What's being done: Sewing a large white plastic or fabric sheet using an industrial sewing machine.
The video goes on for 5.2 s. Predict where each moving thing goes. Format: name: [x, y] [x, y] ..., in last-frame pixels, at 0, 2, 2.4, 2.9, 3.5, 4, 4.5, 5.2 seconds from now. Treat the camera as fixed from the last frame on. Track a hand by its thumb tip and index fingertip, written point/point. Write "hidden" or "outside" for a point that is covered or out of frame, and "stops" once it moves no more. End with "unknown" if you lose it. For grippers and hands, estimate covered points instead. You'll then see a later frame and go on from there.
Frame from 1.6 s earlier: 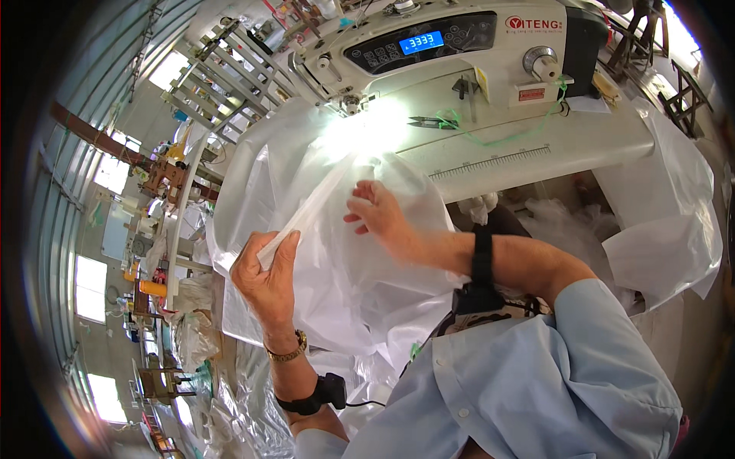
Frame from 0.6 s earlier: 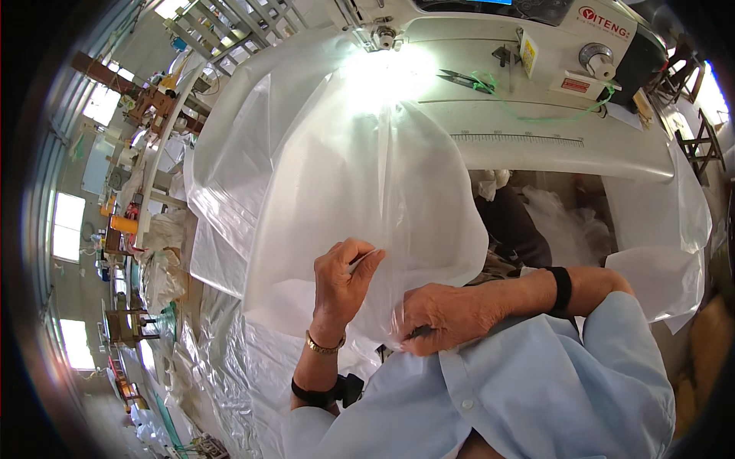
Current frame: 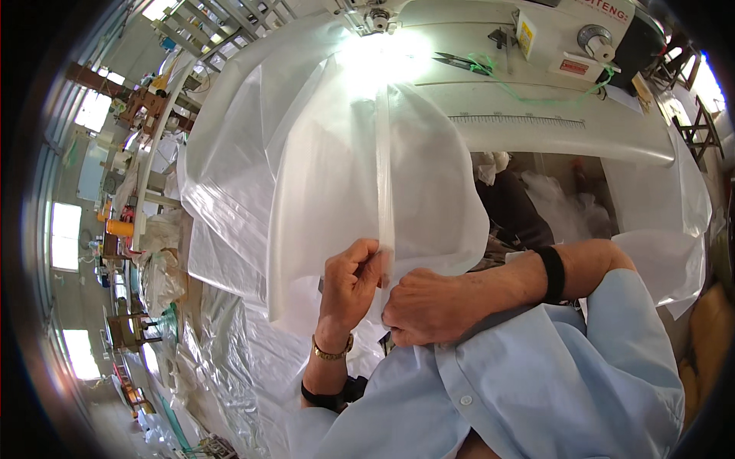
large white plastic sheet: [327, 189] [306, 152] [275, 163] [302, 173] [307, 189] [305, 174] [280, 170] [295, 153]
left hand: [383, 251]/[384, 257] [259, 213]/[255, 217] [395, 259]/[388, 264] [388, 262]/[389, 266] [404, 273]/[382, 249] [379, 274]/[373, 245] [365, 252]/[363, 238] [385, 268]/[388, 247]
right hand: [403, 334]/[420, 322] [346, 230]/[347, 192] [331, 273]/[316, 258] [406, 231]/[400, 226] [410, 250]/[406, 248] [381, 219]/[389, 208] [378, 186]/[385, 162] [370, 107]/[372, 82]

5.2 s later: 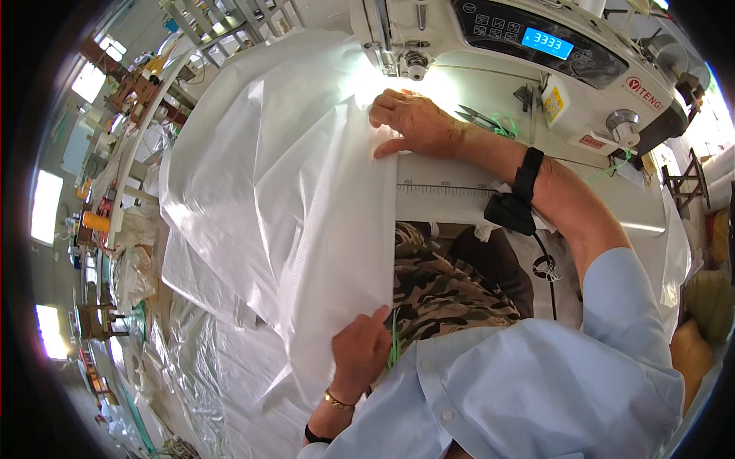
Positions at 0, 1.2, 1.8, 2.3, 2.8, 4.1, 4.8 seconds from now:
large white plastic sheet: [293, 201] [290, 155] [306, 147] [294, 144] [291, 144] [292, 158] [290, 183]
left hand: [379, 327]/[385, 309] [394, 173]/[387, 177] [388, 160]/[383, 153] [387, 130]/[377, 134] [378, 144]/[370, 135] [219, 136]/[214, 122] [257, 158]/[253, 166]
right hand: [379, 156]/[384, 128] [406, 165]/[396, 128] [409, 137]/[414, 138] [412, 138]/[396, 130] [414, 143]/[403, 135] [420, 136]/[415, 120] [403, 134]/[397, 124]

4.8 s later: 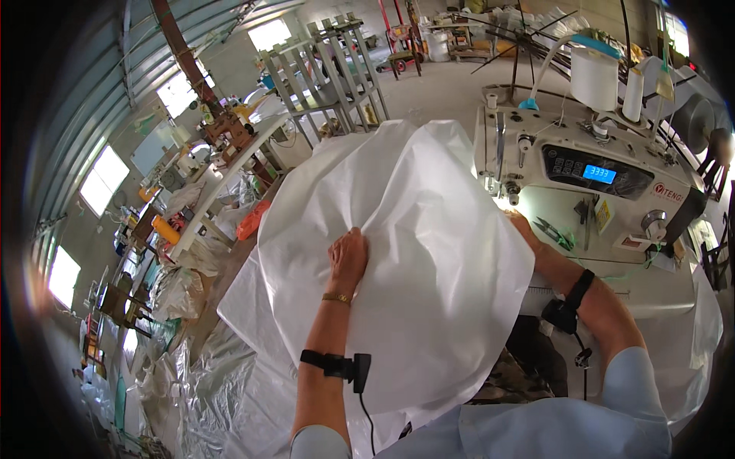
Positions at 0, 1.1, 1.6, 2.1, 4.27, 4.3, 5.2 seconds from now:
large white plastic sheet: [390, 264] [376, 295] [392, 307] [375, 287] [393, 299] [394, 297] [361, 290]
left hand: [363, 236]/[356, 242] [414, 383]/[410, 357] [388, 336]/[382, 328] [406, 367]/[399, 358] [403, 333]/[407, 321] [403, 332]/[408, 320] [386, 335]/[401, 325]
right hand: [489, 239]/[485, 229] [447, 355]/[455, 357] [471, 371]/[459, 381] [474, 380]/[463, 385] [506, 371]/[490, 366] [506, 370]/[490, 366] [467, 393]/[477, 398]

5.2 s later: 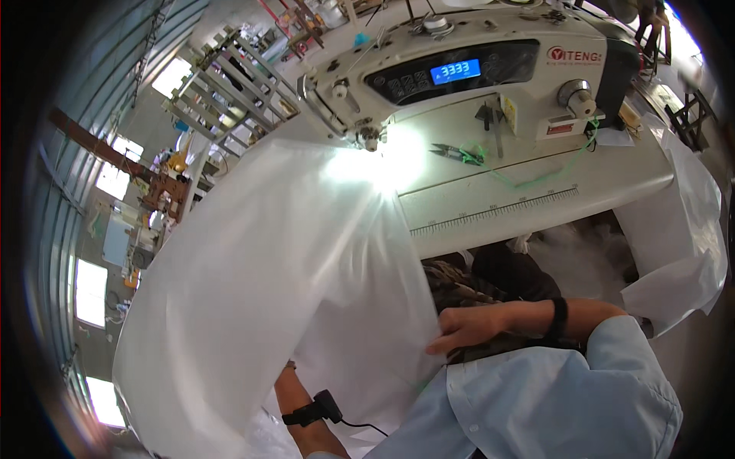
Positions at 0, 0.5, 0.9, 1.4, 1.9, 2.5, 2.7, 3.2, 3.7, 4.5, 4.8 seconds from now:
large white plastic sheet: [287, 287] [319, 269] [330, 274] [330, 283] [327, 286] [313, 293] [304, 303] [332, 316] [335, 295] [319, 295] [326, 290]
left hand: [324, 319]/[337, 304] [302, 300]/[318, 282] [282, 248]/[286, 211] [305, 234]/[313, 205] [365, 351]/[351, 354] [247, 436]/[249, 438] outside outside [335, 369]/[315, 345] [197, 364]/[191, 339] [267, 410]/[268, 394]
right hand: [432, 347]/[451, 347] [401, 311]/[404, 303] [385, 206]/[380, 203] [383, 256]/[377, 265] [404, 324]/[404, 334] [372, 328]/[373, 337] [405, 276]/[400, 290] [427, 307]/[431, 315] [419, 310]/[415, 295] [351, 316]/[338, 280] [354, 368]/[330, 347]

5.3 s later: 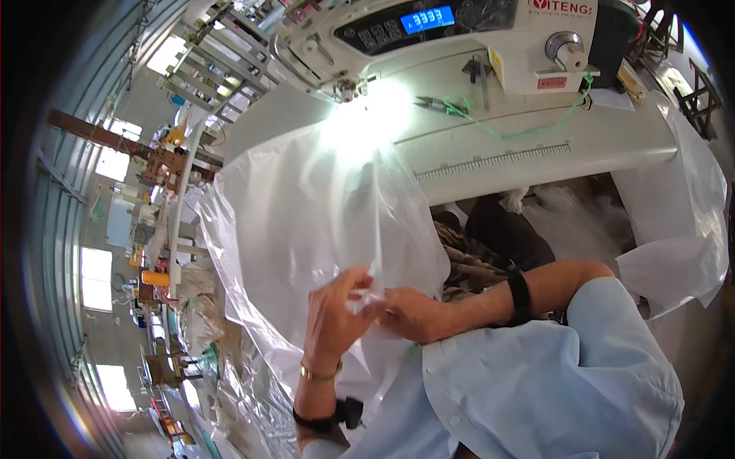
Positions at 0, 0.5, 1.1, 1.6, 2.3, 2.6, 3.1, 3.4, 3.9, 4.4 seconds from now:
large white plastic sheet: [322, 241] [321, 246] [319, 246] [321, 235] [321, 229] [318, 233] [314, 234] [310, 228] [302, 218] [296, 226]
left hand: [388, 296]/[367, 270] [390, 251]/[388, 258] [398, 255]/[399, 252] [388, 255]/[393, 251] [347, 230]/[348, 235] [372, 234]/[373, 241] [388, 231]/[389, 239] [381, 234]/[381, 239] [329, 234]/[325, 238] [359, 263]/[361, 257]
right hand: [374, 319]/[372, 308] [426, 243]/[433, 240] [420, 249]/[428, 246] [394, 259]/[400, 254] [372, 260]/[364, 248] [414, 248]/[427, 235] [405, 253]/[419, 250] [397, 289]/[404, 278] [372, 257]/[372, 248] [354, 285]/[345, 281]

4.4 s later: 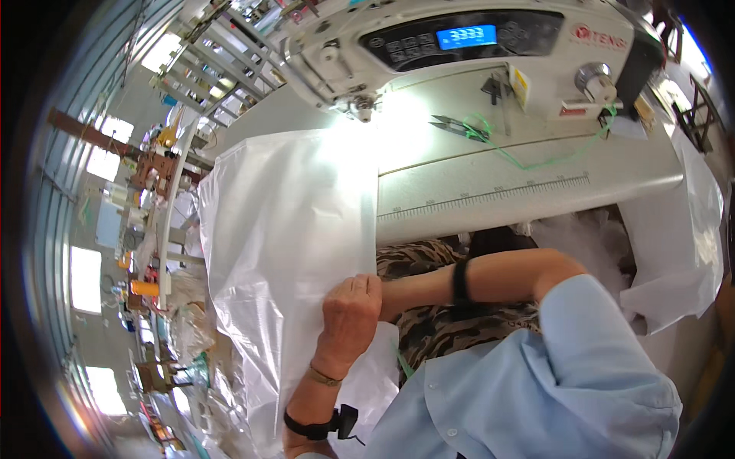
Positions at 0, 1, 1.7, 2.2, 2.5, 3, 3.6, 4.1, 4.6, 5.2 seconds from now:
large white plastic sheet: [299, 252] [293, 267] [290, 264] [293, 267] [305, 267] [306, 271] [300, 262] [289, 249] [293, 239] [301, 244]
left hand: [369, 295]/[372, 289] [384, 303]/[377, 271] [375, 275]/[368, 272] [372, 280]/[370, 260] [429, 272]/[421, 252] [420, 272]/[416, 249] [410, 260]/[404, 241] [380, 198]/[379, 200] [369, 227]/[351, 204] [292, 228]/[285, 212]
right hand: [359, 312]/[349, 307] [378, 169]/[379, 162] [387, 163]/[379, 162] [382, 157]/[377, 155] [384, 163]/[378, 146] [393, 167]/[393, 143] [393, 164]/[395, 144] [394, 162]/[389, 150] [397, 158]/[391, 148] [403, 287]/[409, 286]

